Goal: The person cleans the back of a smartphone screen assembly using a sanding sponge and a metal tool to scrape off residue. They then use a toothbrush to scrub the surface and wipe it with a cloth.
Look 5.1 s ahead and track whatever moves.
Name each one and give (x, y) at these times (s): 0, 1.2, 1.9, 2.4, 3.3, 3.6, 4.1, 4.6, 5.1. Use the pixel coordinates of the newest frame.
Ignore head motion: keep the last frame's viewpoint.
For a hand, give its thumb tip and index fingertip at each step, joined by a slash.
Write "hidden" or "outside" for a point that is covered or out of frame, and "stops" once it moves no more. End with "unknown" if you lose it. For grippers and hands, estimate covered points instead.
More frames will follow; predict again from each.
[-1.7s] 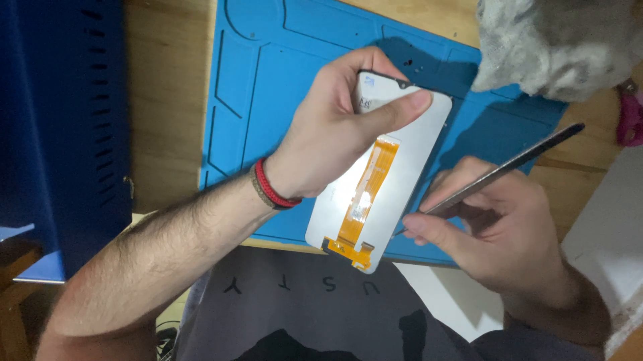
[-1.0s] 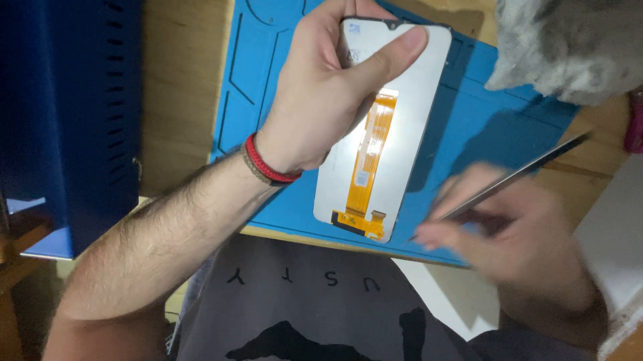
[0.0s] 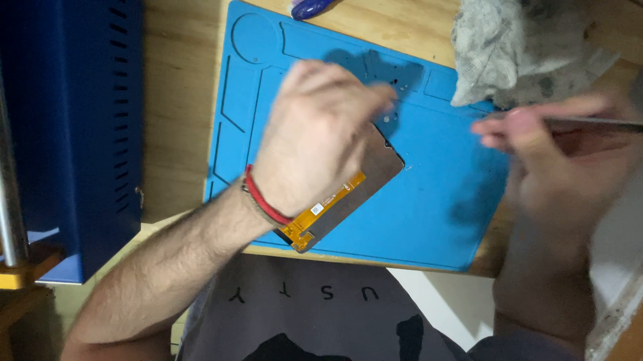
smartphone screen assembly with orange flex cable: (338, 187) (342, 193) (375, 205) (364, 230) (383, 183) (379, 192) (366, 195) (362, 200) (362, 200)
metal scalpel scraping tool: (573, 124) (588, 116) (477, 155) (480, 105) (546, 136) (543, 131) (531, 123) (527, 123) (521, 116)
left hand: (356, 123)/(391, 98) (368, 208)/(326, 170) (395, 208)/(405, 164) (384, 236)/(393, 194) (391, 174)/(386, 132) (403, 176)/(381, 143) (396, 171)/(382, 138) (395, 176)/(377, 150) (396, 174)/(379, 148)
right hand: (511, 105)/(519, 117) (503, 97)/(527, 109) (429, 139)/(421, 140) (421, 89)/(431, 86) (525, 151)/(512, 139) (461, 153)/(488, 137) (476, 136)/(479, 127) (462, 146)/(476, 136) (446, 156)/(460, 147)

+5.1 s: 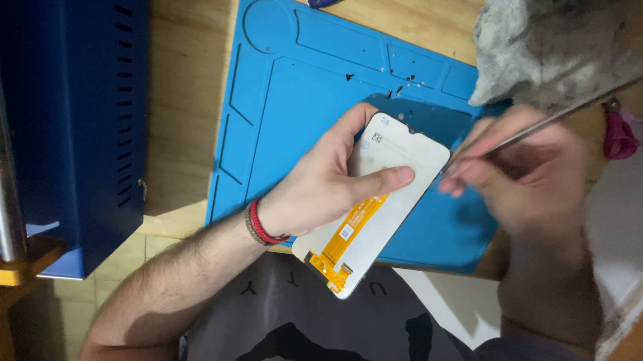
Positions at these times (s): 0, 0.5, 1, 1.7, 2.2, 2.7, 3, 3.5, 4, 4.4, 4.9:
metal scalpel scraping tool: (543, 123) (547, 125) (570, 107) (582, 119) (529, 134) (514, 162) (486, 168) (537, 141) (593, 142) (579, 125) (542, 147)
left hand: (408, 177)/(392, 149) (408, 178)/(391, 149) (408, 176)/(392, 137) (405, 170)/(391, 134) (407, 175)/(393, 137) (411, 189)/(391, 147) (406, 191)/(401, 143) (411, 190)/(393, 148) (413, 195)/(395, 148) (396, 168)/(388, 131) (393, 162)/(384, 132)
right hand: (460, 160)/(475, 152) (480, 157)/(489, 144) (509, 150)/(493, 138) (502, 127)/(492, 125) (498, 131)/(485, 127) (452, 164)/(449, 160) (447, 169)/(445, 174) (468, 138)/(474, 138) (547, 149)/(545, 161) (598, 106)/(501, 134) (474, 158)/(478, 149)

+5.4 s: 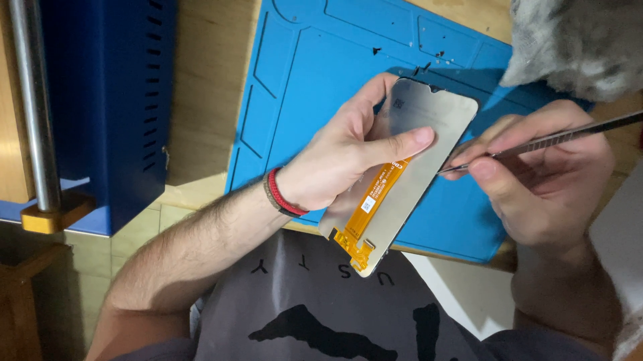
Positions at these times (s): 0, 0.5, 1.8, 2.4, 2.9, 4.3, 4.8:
smartphone screen assembly with orange flex cable: (398, 172) (400, 160) (398, 146) (398, 143) (397, 146) (395, 137) (391, 136)
metal scalpel scraping tool: (545, 143) (530, 151) (517, 190) (508, 163) (512, 156) (528, 182) (552, 121)
left hand: (425, 137)/(421, 107) (428, 132)/(414, 99) (418, 111)/(397, 80) (418, 109)/(397, 71) (417, 110)/(401, 79) (413, 95)/(391, 67) (407, 98)/(382, 56)
right hand: (476, 156)/(499, 144) (450, 184)/(466, 168) (425, 217)/(440, 203) (428, 211)/(436, 201) (436, 200)/(451, 185) (456, 217)/(466, 199) (458, 141)/(509, 129)

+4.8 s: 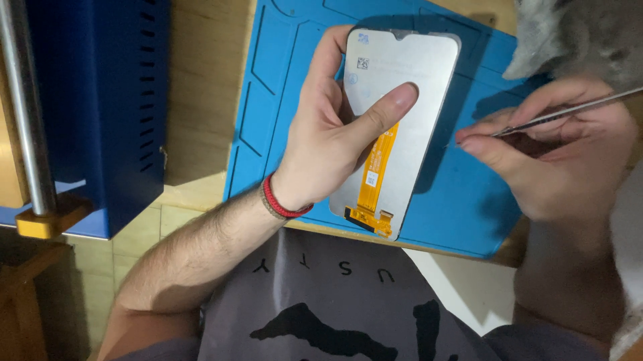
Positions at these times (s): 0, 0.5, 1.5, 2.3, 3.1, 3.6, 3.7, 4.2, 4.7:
smartphone screen assembly with orange flex cable: (393, 132) (386, 131) (365, 92) (433, 216) (409, 178) (406, 174) (404, 174) (403, 175) (402, 164)
metal scalpel scraping tool: (558, 115) (583, 99) (472, 184) (519, 169) (610, 115) (600, 113) (599, 113) (589, 112) (568, 115)
left hand: (409, 94)/(383, 50) (401, 87)/(379, 47) (341, 52)/(329, 31) (447, 245)/(455, 186) (437, 159)/(429, 103) (439, 155)/(439, 87) (439, 155)/(441, 85) (439, 151)/(439, 83) (432, 134)/(430, 69)
right hand: (460, 137)/(513, 124) (530, 93)/(504, 95) (427, 208)/(428, 167) (470, 170)/(474, 174) (544, 118)/(588, 103) (506, 120)/(539, 109) (510, 120)/(544, 106) (494, 133)/(530, 123) (461, 159)/(487, 145)

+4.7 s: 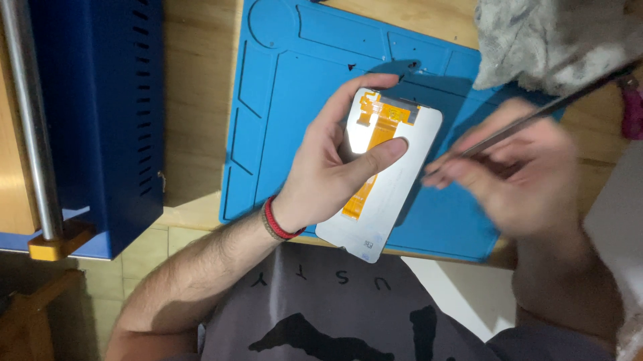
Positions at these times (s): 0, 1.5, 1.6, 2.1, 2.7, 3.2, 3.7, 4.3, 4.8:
metal scalpel scraping tool: (530, 119) (527, 125) (526, 124) (524, 127) (484, 155) (501, 153) (493, 162) (489, 164) (478, 169)
left hand: (405, 144)/(398, 86) (412, 147)/(404, 88) (411, 146)/(404, 88) (412, 148)/(404, 89) (401, 134)/(392, 74) (403, 135)/(394, 76) (402, 131)/(390, 73) (401, 133)/(391, 73) (398, 129)/(387, 68)
right hand: (439, 165)/(462, 151) (452, 143)/(462, 143) (456, 139)/(466, 139) (461, 136)/(474, 133) (405, 201)/(415, 195) (415, 195)/(427, 190) (420, 192)/(432, 190) (409, 211)/(419, 201) (404, 223)/(415, 212)

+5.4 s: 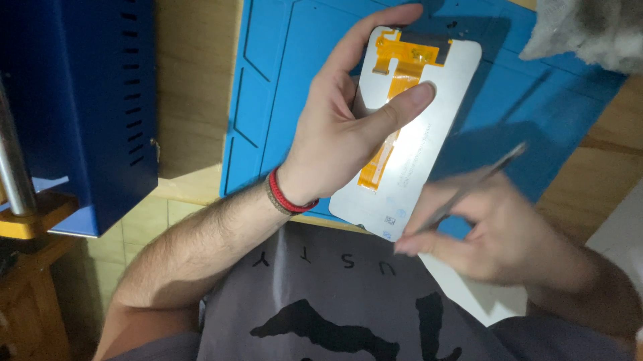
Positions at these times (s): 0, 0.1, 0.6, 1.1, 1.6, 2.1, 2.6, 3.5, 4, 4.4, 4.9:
smartphone screen assembly with orange flex cable: (405, 131) (406, 133) (405, 112) (450, 95) (445, 101) (445, 101) (445, 97) (447, 99) (447, 96) (445, 96) (441, 94)
metal scalpel scraping tool: (460, 198) (456, 212) (554, 116) (570, 126) (563, 132) (562, 129) (550, 130) (561, 128) (559, 133) (553, 136) (541, 143)
left hand: (432, 92)/(419, 16) (431, 92)/(418, 15) (419, 94)/outside (443, 128)/(427, 46) (437, 121)/(433, 40) (438, 121)/(432, 37) (436, 116)/(433, 35) (438, 114)/(439, 39) (441, 111)/(438, 34) (438, 110)/(436, 37) (433, 106)/(428, 29)
right hand: (398, 240)/(410, 239) (399, 250)/(414, 248) (441, 178)/(472, 155) (479, 159)/(498, 149) (473, 152)/(492, 145) (471, 152)/(494, 141) (443, 174)/(462, 165) (470, 155)/(490, 149) (475, 146)/(501, 143) (457, 160)/(482, 156) (438, 177)/(462, 174)

